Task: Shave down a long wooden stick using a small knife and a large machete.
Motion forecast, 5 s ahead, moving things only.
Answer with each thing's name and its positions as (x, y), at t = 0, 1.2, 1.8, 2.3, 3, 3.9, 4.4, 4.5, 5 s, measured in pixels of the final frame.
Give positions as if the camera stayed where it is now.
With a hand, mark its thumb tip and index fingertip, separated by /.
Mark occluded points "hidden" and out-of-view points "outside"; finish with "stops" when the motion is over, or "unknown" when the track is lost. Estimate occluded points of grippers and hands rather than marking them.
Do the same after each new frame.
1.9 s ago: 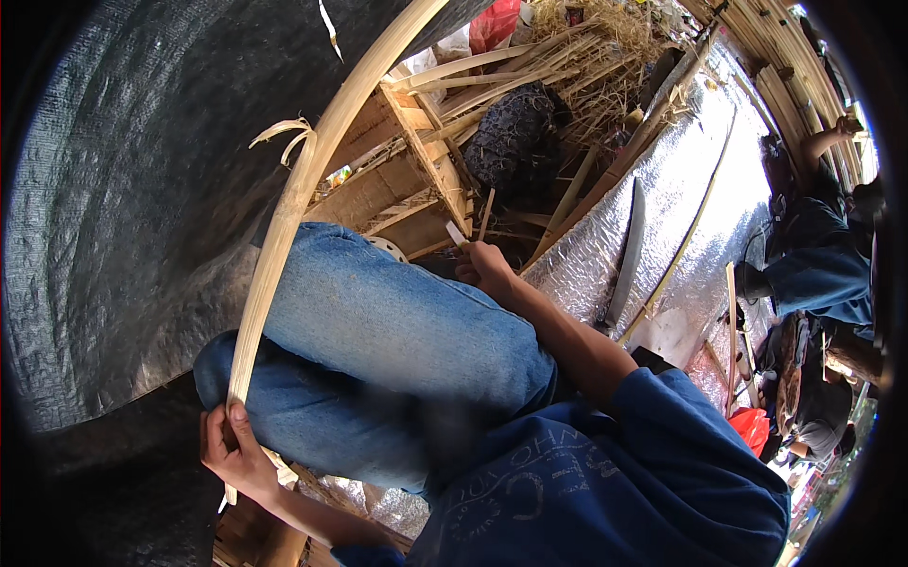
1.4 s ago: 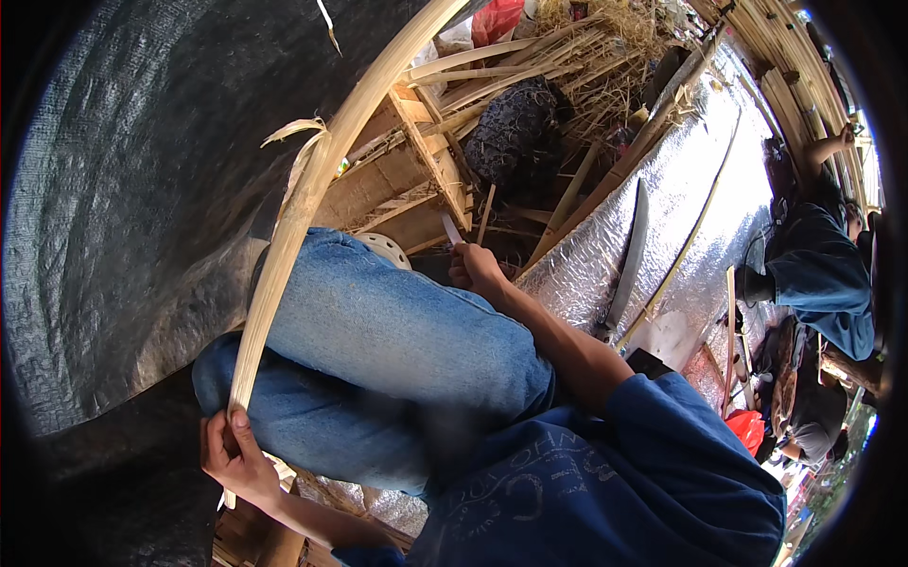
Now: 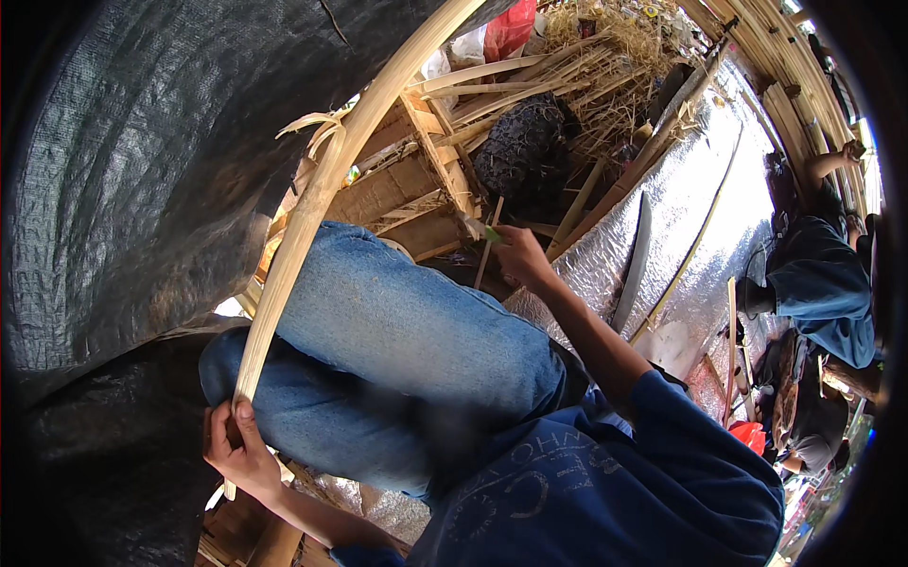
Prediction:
long wooden stick: (325, 181) (341, 187) (371, 200) (376, 201) (397, 167) (379, 235) (391, 240) (391, 245) (400, 241)
small green-handled knife: (485, 231) (567, 156) (509, 196) (541, 183) (560, 163) (453, 196) (482, 169) (614, 79) (453, 218)
left hand: (238, 399)/(237, 403) (249, 420)/(245, 422) (253, 433)/(247, 433) (256, 430)/(251, 431) (268, 406)/(257, 409) (284, 408)/(266, 411) (288, 405)/(272, 409) stops
right hand: (493, 241)/(490, 235) (617, 128)/(609, 143) (562, 158)/(555, 170) (584, 152)/(580, 168) (657, 141)/(612, 147) (486, 214)/(475, 218) (517, 179)/(503, 185) (576, 124)/(557, 137) (454, 240)/(461, 271)

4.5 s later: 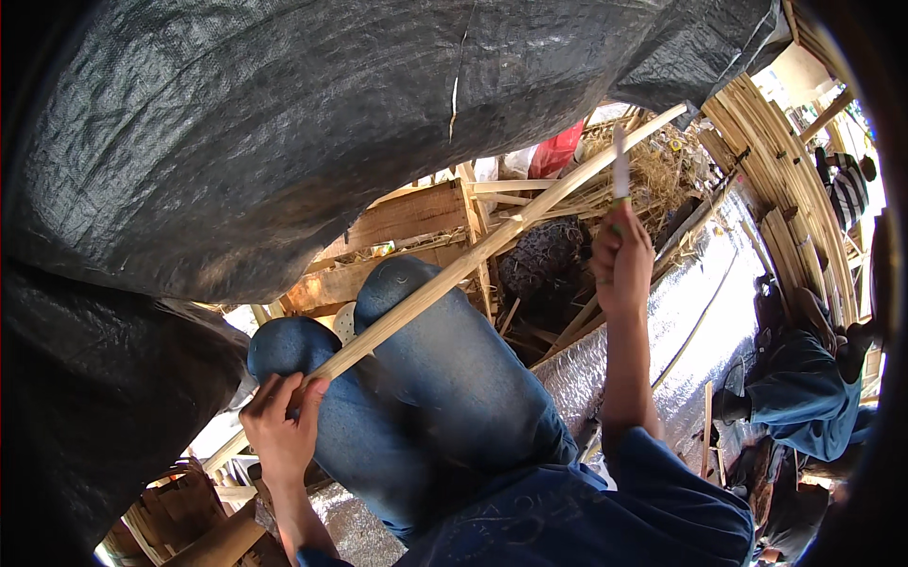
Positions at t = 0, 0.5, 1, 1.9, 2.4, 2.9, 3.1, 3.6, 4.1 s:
long wooden stick: (451, 278) (458, 276) (456, 278) (452, 281) (451, 282) (440, 290) (422, 295) (432, 305) (468, 254)
small green-handled knife: (621, 196) (500, 270) (499, 266) (496, 271) (495, 275) (492, 271) (491, 279) (523, 263) (526, 229)
left hand: (322, 380)/(304, 378) (322, 379)/(304, 377) (320, 380)/(302, 379) (320, 382)/(302, 381) (319, 384)/(301, 383) (321, 379)/(294, 357) (430, 332)/(416, 260) (402, 335)/(401, 319) (471, 285)/(472, 264)
right hand: (592, 224)/(578, 232) (498, 283)/(495, 311) (499, 273)/(505, 300) (496, 280)/(501, 305) (499, 276)/(520, 309) (495, 277)/(507, 315) (493, 287)/(499, 323) (512, 272)/(500, 290) (500, 238)/(499, 253)

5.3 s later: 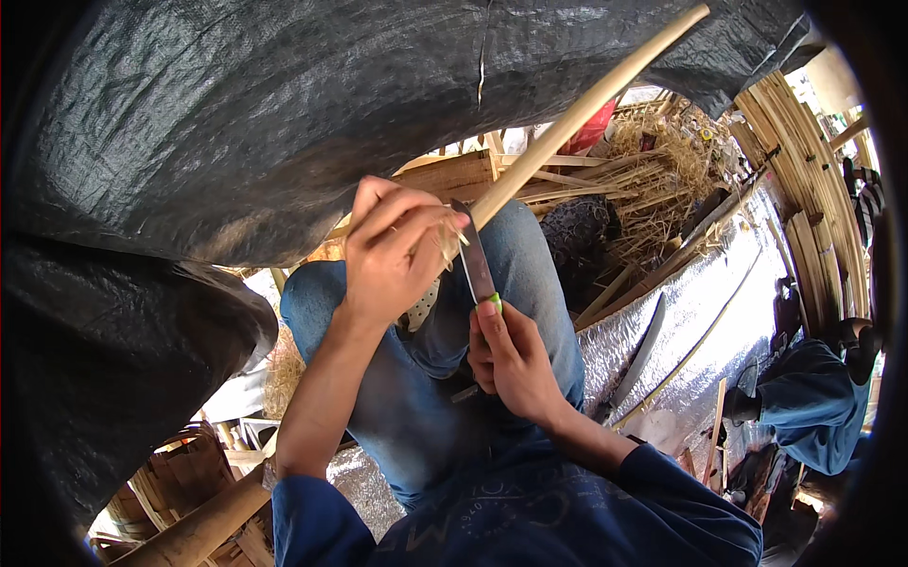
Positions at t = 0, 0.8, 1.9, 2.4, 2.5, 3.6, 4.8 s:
long wooden stick: (485, 208) (481, 206) (489, 233) (489, 233) (489, 233) (489, 233) (509, 200)
small green-handled knife: (485, 291) (484, 277) (600, 227) (607, 207) (603, 206) (586, 213) (506, 237)
curled wood shaving: (451, 234) (449, 220) (395, 179) (417, 159) (426, 159) hidden hidden
left hand: (446, 224)/(459, 216) (445, 213)/(453, 212) (400, 169)/(408, 168) (419, 165)/(430, 157) (421, 167)/(430, 159) (452, 180)/(464, 181) (464, 217)/(456, 222)
right hand: (485, 294)/(475, 323) (482, 277)/(473, 310) (611, 231)/(585, 250) (606, 217)/(583, 240) (601, 215)/(581, 239) (566, 226)/(565, 248) (522, 254)/(512, 221)

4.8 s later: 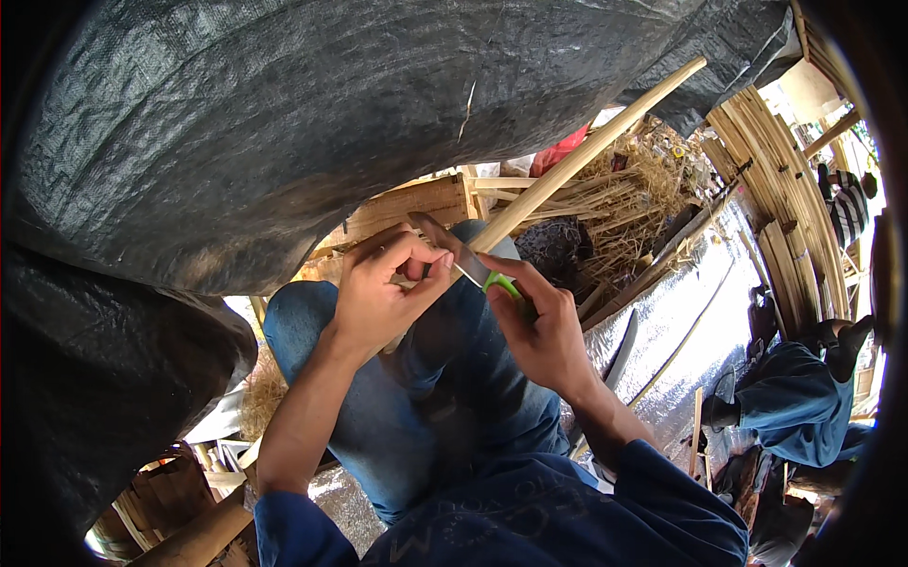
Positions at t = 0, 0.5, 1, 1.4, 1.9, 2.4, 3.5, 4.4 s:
long wooden stick: (485, 241) (454, 261) (445, 273) (472, 289) (476, 297) (489, 285) (482, 263) (476, 277)
small green-handled knife: (482, 276) (448, 320) (495, 274) (533, 264) (509, 273) (503, 285) (543, 186) (644, 359)
left hand: (442, 258)/(435, 264) (435, 249)/(432, 244) (425, 259)/(414, 263) (474, 305)/(464, 303) (455, 311)/(435, 321) (452, 324)/(442, 358) (440, 321)/(436, 357) (423, 338)/(415, 356)
right hand: (498, 292)/(489, 260) (469, 312)/(463, 294) (502, 292)/(504, 287) (535, 285)/(530, 282) (513, 293)/(520, 299) (502, 291)/(512, 308) (548, 206)/(547, 217) (599, 379)/(629, 378)

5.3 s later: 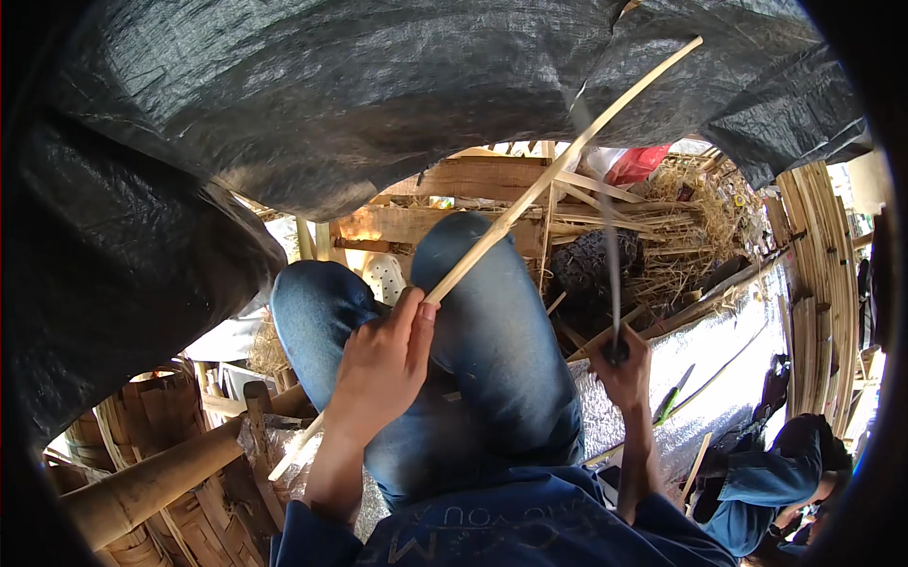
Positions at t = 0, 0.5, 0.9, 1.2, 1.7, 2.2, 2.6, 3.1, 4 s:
long wooden stick: (485, 244) (466, 246) (493, 259) (481, 269) (488, 274) (493, 299) (448, 306) (270, 359) (298, 349)
large machete: (611, 248) (418, 250) (440, 255) (429, 271) (447, 264) (630, 268) (665, 272) (522, 257) (484, 311)
left hand: (434, 313)/(423, 317) (420, 317)/(403, 335) (437, 343)/(428, 358) (429, 352)/(422, 367) (435, 371)/(430, 385) (448, 354)/(429, 365) (409, 331)/(383, 319) (203, 415)/(183, 406) (274, 355)/(250, 360)
right hand: (596, 344)/(604, 342) (504, 319)/(515, 295) (523, 333)/(527, 303) (515, 336)/(524, 312) (524, 339)/(535, 319) (598, 353)/(597, 334) (622, 359)/(620, 330) (522, 359)/(512, 333) (478, 386)/(475, 368)

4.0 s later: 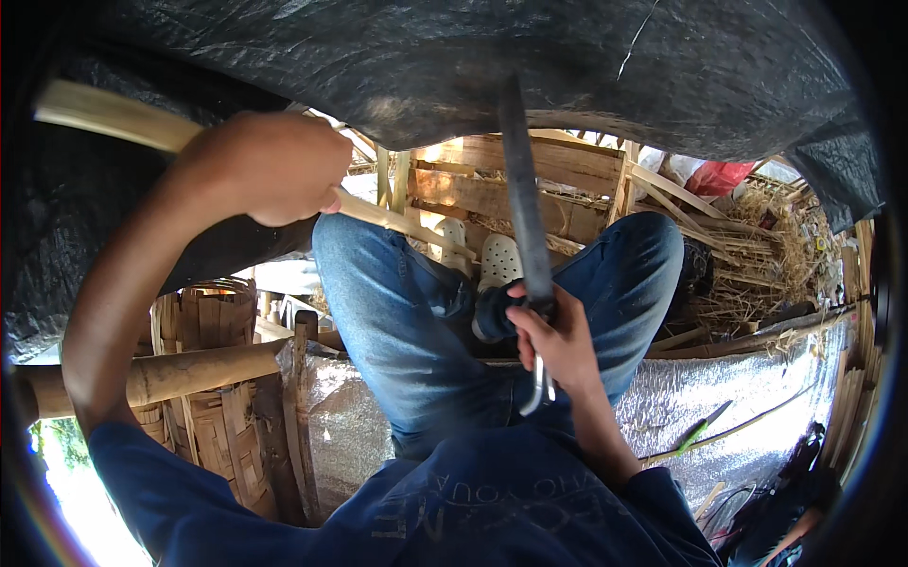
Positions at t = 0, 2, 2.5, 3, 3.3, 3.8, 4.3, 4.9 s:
long wooden stick: (348, 204) hidden hidden (277, 118) (294, 120) (292, 119) (295, 127) (281, 132)
large machete: (526, 213) (515, 244) (490, 224) (442, 185) (512, 144) (515, 170) (476, 176) (460, 162)
right hand: (512, 310)/(514, 295) (513, 327)/(524, 290) (514, 304)/(518, 267) (460, 310)/(465, 289) (515, 288)/(527, 276) (523, 301)/(541, 290) (493, 303)/(502, 294) (478, 300)/(490, 277)

